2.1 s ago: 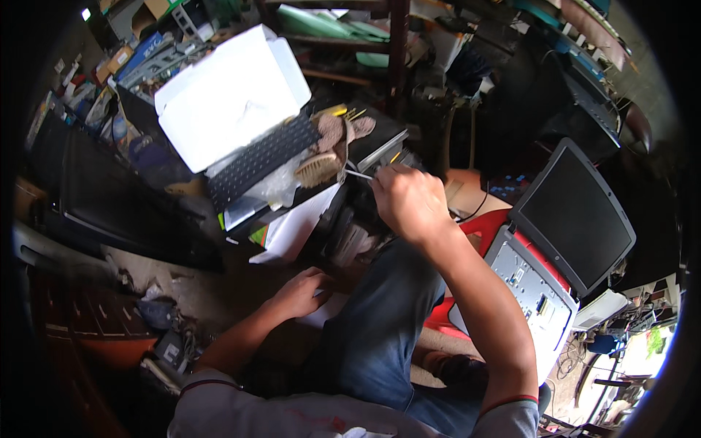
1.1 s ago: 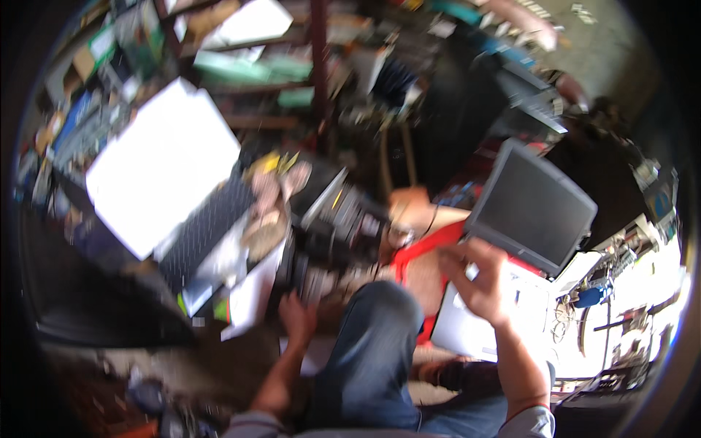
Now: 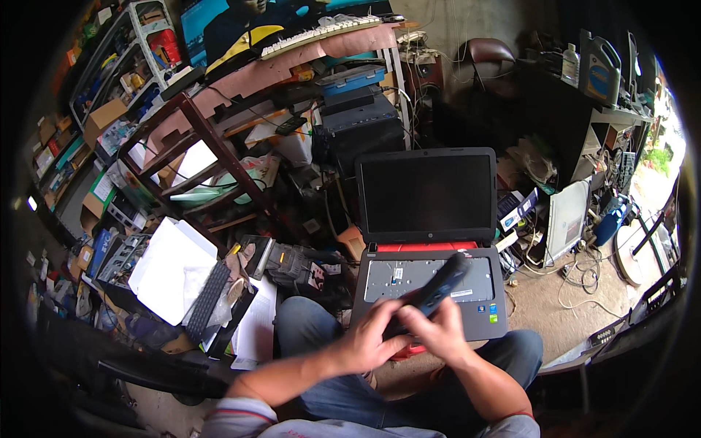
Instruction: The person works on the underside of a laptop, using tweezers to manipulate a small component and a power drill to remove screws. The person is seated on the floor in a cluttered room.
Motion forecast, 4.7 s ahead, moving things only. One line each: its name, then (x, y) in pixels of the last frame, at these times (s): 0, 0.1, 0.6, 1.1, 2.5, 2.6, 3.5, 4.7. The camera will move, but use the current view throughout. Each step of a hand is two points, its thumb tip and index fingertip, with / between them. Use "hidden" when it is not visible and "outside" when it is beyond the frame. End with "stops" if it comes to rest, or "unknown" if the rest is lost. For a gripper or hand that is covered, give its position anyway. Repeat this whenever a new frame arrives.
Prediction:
black electric screwdriver: (429, 296) (479, 279) (527, 261) (539, 259) (485, 261) (487, 262) (481, 253) (494, 259)
left hand: (409, 337)/(407, 305) (406, 263)/(403, 246) (360, 113)/(353, 113) (359, 111)/(352, 112) (430, 271)/(437, 270) (431, 272)/(439, 270) (423, 279)/(431, 281) (450, 304)/(457, 311)
right hand: (403, 312)/(403, 301) (453, 287)/(454, 283) (504, 274)/(508, 266) (519, 268)/(513, 263) (480, 259)/(482, 264) (481, 258)/(482, 261) (463, 268)/(476, 245) (499, 254)/(494, 244)

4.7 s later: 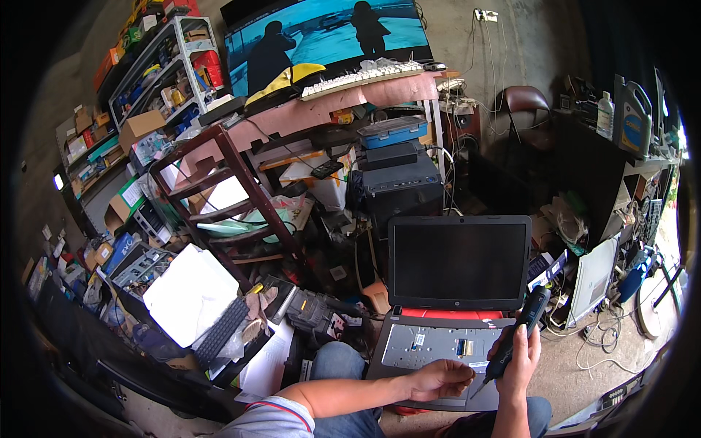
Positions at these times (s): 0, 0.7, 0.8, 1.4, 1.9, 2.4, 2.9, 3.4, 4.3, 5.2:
black electric screwdriver: (517, 334) (540, 340) (540, 340) (547, 352) (549, 358) (550, 353) (550, 351) (549, 353) (533, 335) (535, 333)
left hand: (467, 370)/(473, 376) (470, 377)/(477, 381) (470, 377)/(477, 381) (473, 373)/(483, 375) (475, 374)/(483, 377) (476, 375)/(484, 379) (475, 376)/(483, 381) (475, 375)/(483, 380) (468, 392)/(474, 389) (450, 397)/(454, 395)
right hand: (523, 325)/(518, 314) (545, 338)/(552, 313) (545, 339)/(553, 314) (552, 356)/(567, 322) (546, 365)/(568, 325) (553, 357)/(569, 324) (551, 353)/(568, 320) (549, 357)/(568, 322) (539, 329)/(538, 313) (542, 324)/(538, 307)

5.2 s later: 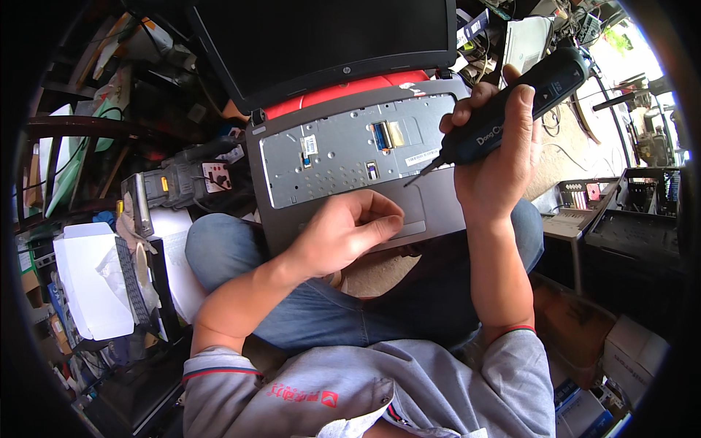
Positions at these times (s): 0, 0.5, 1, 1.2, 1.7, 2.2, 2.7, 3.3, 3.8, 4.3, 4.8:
black electric screwdriver: (513, 109) (481, 94) (467, 89) (456, 85) (417, 95) (409, 93) (407, 94) (413, 97) stops
left hand: (397, 225)/(401, 217) (379, 186)/(388, 155) (381, 186)/(386, 161) (385, 185)/(384, 165) (391, 178)/(385, 165) (387, 175)/(375, 166) (389, 175)/(380, 161) (389, 174)/(383, 160) (390, 176)/(382, 160) (389, 175)/(381, 162) (387, 167)/(384, 152)
right hand: (530, 95)/(502, 65) (452, 93)/(471, 57) (434, 95)/(456, 56) (409, 108)/(434, 60) (392, 116)/(405, 95) (386, 112)/(398, 93) (385, 113)/(395, 96) (388, 114)/(395, 92) (393, 112)/(395, 88) (388, 113)/(390, 86) (380, 110)/(384, 85)

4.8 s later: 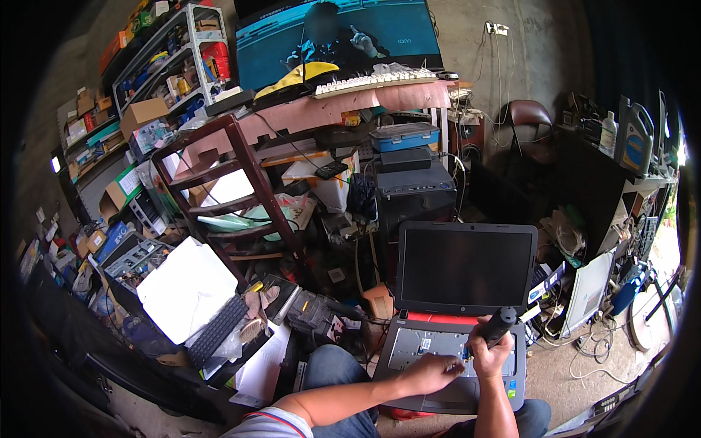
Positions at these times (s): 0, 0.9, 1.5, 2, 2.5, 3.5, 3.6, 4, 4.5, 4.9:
black electric screwdriver: (494, 330) (531, 339) stops
left hand: (461, 370)/(462, 362) (438, 336)/(447, 344) (450, 347)/(457, 350) (453, 364)/(464, 362) (451, 369)/(461, 367) (457, 373)/(463, 372) (458, 375)/(464, 376) stops
right hand: (472, 335)/(480, 321) (544, 334)/(523, 329) unknown

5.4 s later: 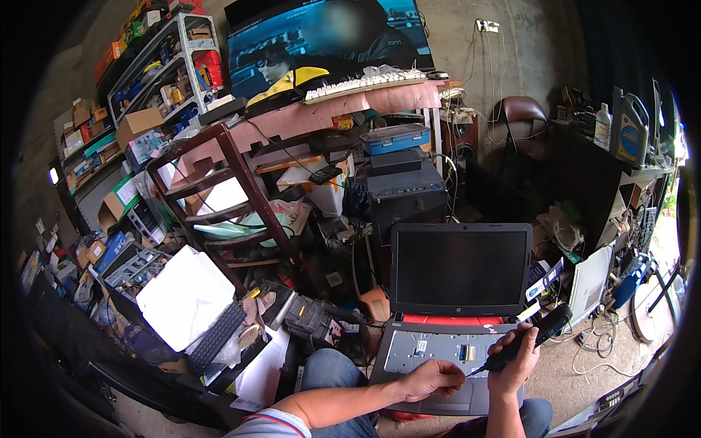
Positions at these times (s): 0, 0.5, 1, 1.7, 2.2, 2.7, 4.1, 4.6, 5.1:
black electric screwdriver: (528, 339) (529, 338) (526, 334) (530, 303) (497, 287) (491, 289) (468, 299) stops
left hand: (461, 378)/(464, 380) (462, 379)/(467, 378) (462, 379)/(464, 378) (432, 369)/(442, 368) (433, 361)/(442, 353) (434, 362)/(443, 353) stops
right hand: (538, 328)/(522, 328) (540, 326)/(523, 326) (532, 327)/(523, 321) (523, 293)/(526, 285) (476, 290)/(486, 280) (470, 293)/(481, 281) (455, 309)/(461, 303) (460, 306)/(464, 294) (457, 306)/(463, 302)

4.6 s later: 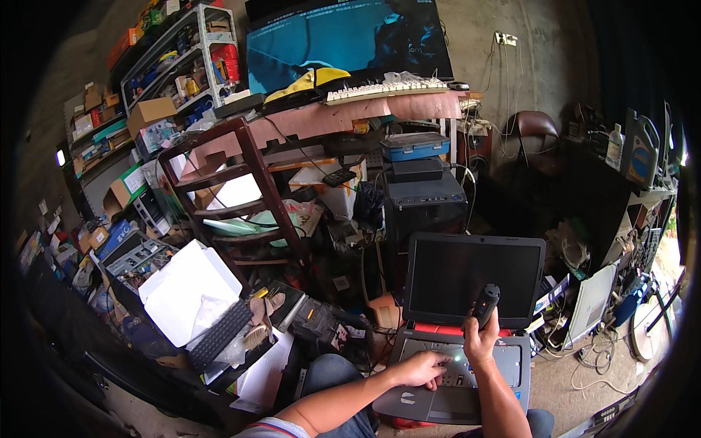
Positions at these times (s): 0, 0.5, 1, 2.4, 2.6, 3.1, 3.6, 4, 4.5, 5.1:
black electric screwdriver: (482, 310) (481, 311) (481, 312) (481, 310) (480, 311) (480, 313) (517, 303) (533, 341) (521, 346) (524, 347)
left hand: (445, 369)/(453, 359) (445, 368)/(453, 359) (445, 369)/(452, 360) (446, 369)/(452, 359) (446, 369)/(452, 359) (445, 369)/(452, 360) (454, 368)/(449, 372) (456, 372)/(461, 372) (459, 374)/(459, 374) (458, 378)/(459, 376)
right hand: (471, 317)/(476, 305) (469, 317)/(474, 313) (469, 318)/(475, 306) (470, 318)/(475, 304) (469, 318)/(473, 306) (462, 319)/(470, 307) (492, 306)/(497, 303) (527, 328)/(526, 328) (511, 336)/(513, 334) (512, 337)/(515, 334)

